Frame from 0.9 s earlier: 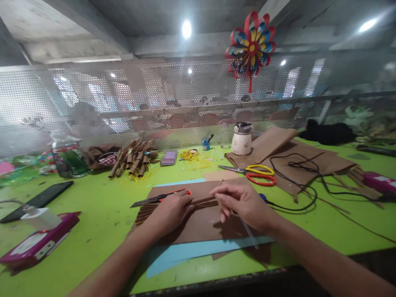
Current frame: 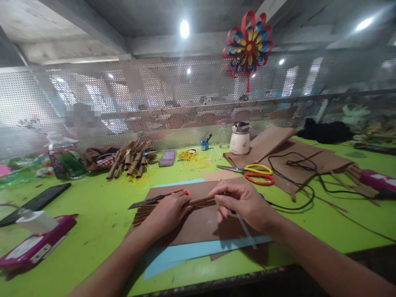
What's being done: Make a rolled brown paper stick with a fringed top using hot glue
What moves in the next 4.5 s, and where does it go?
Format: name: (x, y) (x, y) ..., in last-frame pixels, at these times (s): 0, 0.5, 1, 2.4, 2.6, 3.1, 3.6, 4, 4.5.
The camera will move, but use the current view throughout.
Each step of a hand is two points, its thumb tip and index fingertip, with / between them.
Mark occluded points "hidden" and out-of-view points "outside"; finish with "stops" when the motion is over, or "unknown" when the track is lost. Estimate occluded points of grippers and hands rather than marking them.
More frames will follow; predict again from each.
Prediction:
rolled brown paper stick with fringed end: (182, 206) (176, 203) (173, 192) (186, 200) (185, 198) (186, 211) (187, 213) (187, 216) (184, 215)
yellow string: (205, 206) hidden hidden (246, 213) (243, 206) (233, 202) (226, 199) (226, 202) (231, 204)
left hand: (194, 206)/(193, 208) (192, 202)/(193, 204) (191, 195)/(191, 196) (199, 205)/(204, 199) (196, 202)/(201, 197) (196, 213)/(198, 213) (196, 216)/(198, 215) (199, 218)/(196, 219) (200, 214)/(192, 217)
right hand: (216, 200)/(210, 199) (215, 194)/(211, 192) (231, 149)/(219, 162) (219, 233)/(208, 228) (224, 210)/(227, 214) (232, 199)/(235, 205) (234, 191)/(236, 201) (234, 195)/(238, 204) (268, 169)/(264, 170)

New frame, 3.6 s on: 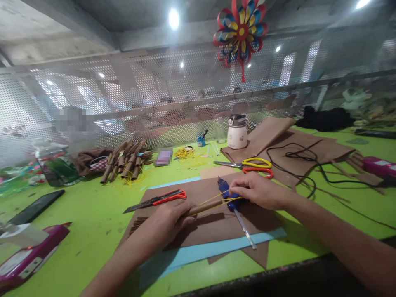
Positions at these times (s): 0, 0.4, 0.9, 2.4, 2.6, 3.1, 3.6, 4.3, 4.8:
yellow string: (223, 199) (223, 202) (229, 203) (229, 198) (228, 199) (230, 199) (229, 195) (228, 196) (231, 197)
small brown paper piece: (257, 255) (257, 255) (257, 255) (257, 255) (257, 255) (257, 255) (257, 255) (237, 246) (288, 286)
large brown paper sheet: (203, 224) (203, 224) (203, 224) (203, 224) (203, 224) (200, 204) (199, 205) (201, 202) (193, 207)
light blue paper sheet: (199, 252) (199, 252) (199, 252) (199, 252) (199, 252) (213, 246) (213, 242) (213, 226) (174, 267)
left hand: (192, 219)/(195, 217) (195, 220)/(193, 221) (196, 216)/(189, 218) (198, 214)/(194, 209) (198, 215)/(196, 207) (211, 258)/(212, 207) (204, 253)/(208, 224) (197, 232)/(200, 225) (205, 246)/(200, 237)
right hand: (231, 190)/(234, 199) (231, 194)/(236, 203) (265, 164)/(262, 165) (281, 245)/(265, 236) (279, 237)/(262, 233) (264, 213)/(259, 219) (257, 202)/(254, 206) (268, 286)/(256, 253) outside

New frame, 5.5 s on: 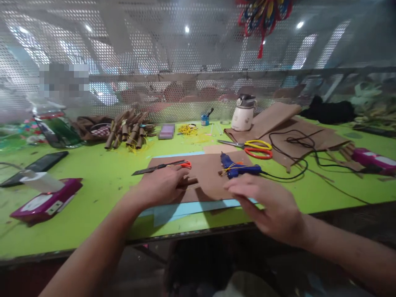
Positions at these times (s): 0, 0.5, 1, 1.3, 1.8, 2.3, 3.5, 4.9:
rolled brown paper stick with fringed end: (176, 180) (183, 182) (184, 180) (183, 183) (181, 179) (177, 183) (195, 183) (198, 187)
yellow string: (228, 168) (227, 170) (225, 169) (225, 169) (220, 174) (221, 175) (213, 195) (208, 196)
small brown paper piece: (212, 177) (212, 203) (209, 198) (214, 195) (207, 207) (211, 217) (212, 201) (212, 208)
left hand: (184, 187)/(187, 184) (184, 183)/(184, 187) (184, 183)/(184, 186) (184, 187)/(180, 187) (188, 185)/(181, 185) (182, 191)/(177, 192) (196, 195)/(193, 191) (200, 190)/(194, 192)
right hand: (240, 199)/(228, 197) (238, 219)/(225, 221) (225, 206)/(217, 211) (227, 203)/(222, 209) (230, 225)/(223, 231) (233, 226)/(226, 232) (230, 203)/(220, 207) (217, 198)/(222, 204)

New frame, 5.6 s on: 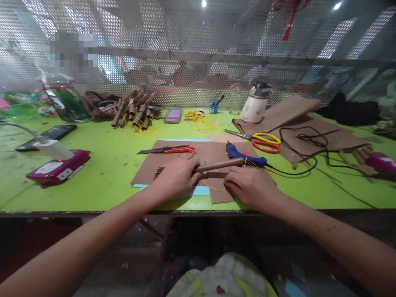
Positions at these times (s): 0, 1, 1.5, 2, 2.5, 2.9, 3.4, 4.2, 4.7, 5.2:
rolled brown paper stick with fringed end: (200, 169) (208, 172) (205, 177) (205, 179) (206, 183) (207, 180) (206, 177) (198, 170) (205, 164) (204, 162)
yellow string: (215, 188) (229, 188) (241, 190) (242, 190) (237, 180) (258, 188) (249, 175) (222, 186) (252, 161) (199, 174)
left hand: (201, 174)/(196, 174) (217, 193)/(205, 177) (217, 197)/(208, 175) (218, 197)/(207, 176) (216, 197)/(207, 178) (217, 196)/(207, 177) (216, 194)/(207, 175) (198, 175)/(205, 165) (206, 170)/(218, 159) (208, 170)/(217, 153)

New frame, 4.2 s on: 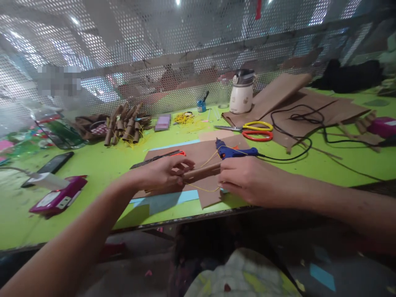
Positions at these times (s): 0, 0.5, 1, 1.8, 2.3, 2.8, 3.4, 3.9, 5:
rolled brown paper stick with fringed end: (187, 177) (189, 171) (188, 168) (190, 173) (192, 172) (191, 171) (189, 171) (190, 176) (189, 180)
yellow string: (212, 188) (236, 158) (184, 182) (218, 184) (212, 188) (208, 185) (228, 175) (234, 159) (210, 192)
left hand: (187, 182)/(195, 169) (191, 176)/(203, 162) (192, 176)/(201, 156) (190, 179)/(202, 164) (190, 180)/(202, 166) (188, 179)/(201, 164) (190, 175)/(199, 167) (189, 179)/(196, 177) (187, 182)/(191, 186)
right hand: (223, 186)/(227, 191) (207, 184)/(200, 180) (208, 178)/(203, 175) (245, 191)/(238, 197) (232, 178)/(232, 184) (222, 181)/(227, 186) (238, 156)/(236, 160) (248, 144)/(251, 147) (227, 192)/(229, 196)

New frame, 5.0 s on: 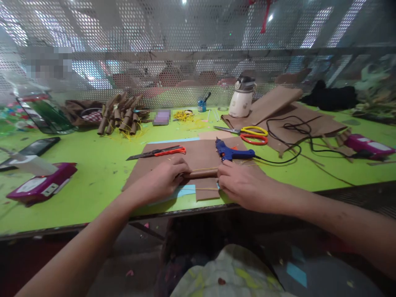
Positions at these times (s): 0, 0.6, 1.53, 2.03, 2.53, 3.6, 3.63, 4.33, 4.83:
yellow string: (209, 187) (236, 168) (204, 174) (228, 169) (229, 165) (203, 181) (202, 180) (240, 166) (250, 162)
small brown paper piece: (207, 190) (207, 190) (207, 190) (207, 190) (207, 190) (207, 190) (207, 190) (203, 190) (199, 172)
blue hot glue gun: (230, 153) (230, 153) (230, 153) (228, 154) hidden (234, 144) stops
right hand: (226, 187)/(228, 191) (254, 170)/(258, 175) (215, 179)/(219, 177) (242, 158)/(235, 153) unknown

